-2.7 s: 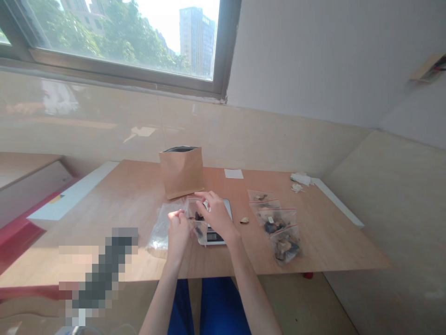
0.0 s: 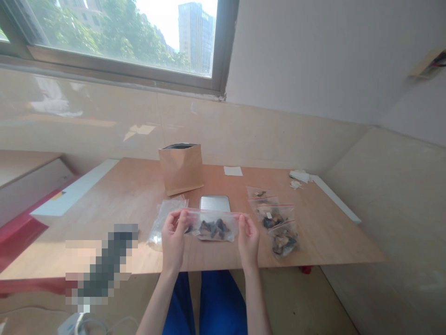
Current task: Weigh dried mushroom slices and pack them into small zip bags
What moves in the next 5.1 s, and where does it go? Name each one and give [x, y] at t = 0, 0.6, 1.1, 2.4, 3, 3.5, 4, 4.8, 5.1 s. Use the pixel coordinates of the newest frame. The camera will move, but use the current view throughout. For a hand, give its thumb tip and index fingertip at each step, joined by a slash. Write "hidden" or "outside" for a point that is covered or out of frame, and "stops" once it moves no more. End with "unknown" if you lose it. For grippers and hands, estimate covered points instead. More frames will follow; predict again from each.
clear zip bag filled with mushroom slices: [211, 227] [214, 228] [213, 226] [213, 232] [211, 235] stops
left hand: [186, 212]/[188, 213] [197, 216]/[198, 216] [200, 221]/[201, 219] [198, 223]/[200, 221] [201, 225]/[200, 228] [205, 229]/[205, 233] [203, 229]/[202, 234] [205, 226]/[204, 230] [207, 230]/[208, 233]
right hand: [241, 216]/[233, 219] [237, 217]/[234, 220] [234, 220]/[228, 219] [232, 221]/[230, 222] [225, 225]/[226, 230] [222, 229]/[218, 227] [219, 229]/[216, 232] [219, 227]/[219, 230] [216, 230]/[215, 233]

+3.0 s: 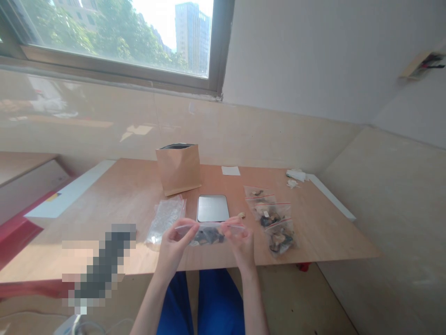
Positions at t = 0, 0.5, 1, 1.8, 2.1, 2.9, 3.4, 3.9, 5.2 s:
clear zip bag filled with mushroom slices: [208, 234] [209, 236] [208, 235] [207, 234] [208, 234] [207, 234] [209, 235] [210, 240] [247, 197]
brown kraft paper pouch: [178, 168] [178, 168] [178, 168] [178, 168] [178, 168] [178, 168] [178, 168] [178, 168] [184, 185]
left hand: [199, 224]/[197, 228] [202, 228]/[202, 232] [200, 228]/[199, 233] [202, 225]/[201, 229] [204, 229]/[205, 232] [204, 230]/[204, 230] [205, 230]/[203, 228] [203, 218]/[211, 227] [172, 186]/[168, 177]
right hand: [222, 224]/[223, 229] [219, 228]/[215, 226] [216, 228]/[213, 231] [216, 225]/[216, 229] [213, 229]/[212, 231] [209, 228]/[209, 229] [210, 227]/[208, 234] [230, 220]/[214, 233] [213, 200]/[211, 196]

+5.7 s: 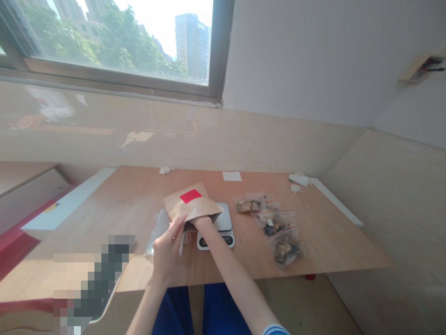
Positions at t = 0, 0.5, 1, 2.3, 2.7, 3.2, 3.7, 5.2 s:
brown kraft paper pouch: [191, 205] [193, 205] [191, 199] [188, 200] [185, 198] [186, 198] [188, 200] [186, 203]
handful of dried mushroom slices: hidden hidden [207, 214] [218, 218] stops
left hand: [183, 227]/[186, 216] [186, 223]/[187, 215] [179, 210]/[179, 203] [170, 209]/[171, 203] [165, 206]/[166, 200] [168, 205]/[170, 200] [169, 208]/[170, 202] [172, 221]/[171, 212]

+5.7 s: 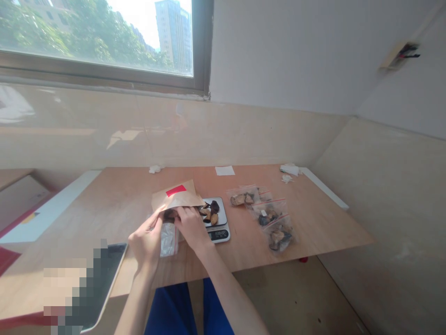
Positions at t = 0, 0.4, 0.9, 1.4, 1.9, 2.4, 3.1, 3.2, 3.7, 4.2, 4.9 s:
brown kraft paper pouch: [178, 200] [179, 197] [179, 193] [173, 185] [175, 184] [174, 186] [175, 188] [175, 188] [176, 187] [175, 188] [170, 175]
handful of dried mushroom slices: hidden hidden [202, 200] [201, 217] [232, 207] [222, 210] stops
left hand: [160, 214]/[161, 207] [164, 209]/[167, 203] [161, 198]/[160, 193] [156, 182]/[156, 179] [156, 181]/[156, 180] [156, 184]/[156, 186] [157, 187]/[157, 190] [157, 187]/[156, 190] [157, 187]/[157, 190] [158, 187]/[157, 190] [139, 170]/[136, 169]
right hand: [176, 217]/[171, 211] [183, 209]/[176, 202] [206, 199]/[203, 192] [206, 214]/[199, 207] [230, 204]/[230, 203] [220, 209]/[219, 207] [246, 217]/[239, 222] [246, 218]/[242, 220] [229, 224]/[228, 219] [224, 222]/[222, 211] [238, 225]/[234, 221]

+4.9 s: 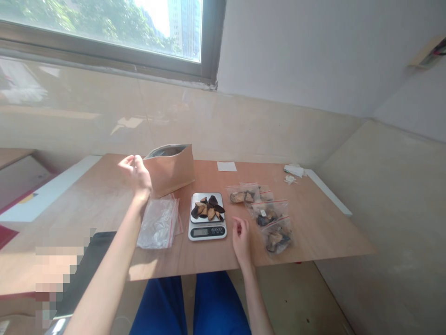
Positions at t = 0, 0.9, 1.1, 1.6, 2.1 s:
empty clear zip bag: hidden [158, 222] [163, 219] [179, 213] [169, 208]
left hand: [137, 159]/[135, 158] [173, 224]/[172, 224] [177, 227]/[178, 224] [184, 227]/[188, 219] [161, 202]/[163, 209]
right hand: [236, 223]/[232, 219] [234, 216]/[231, 216] [213, 224]/[209, 222] [196, 218]/[192, 221] [228, 212]/[226, 208]

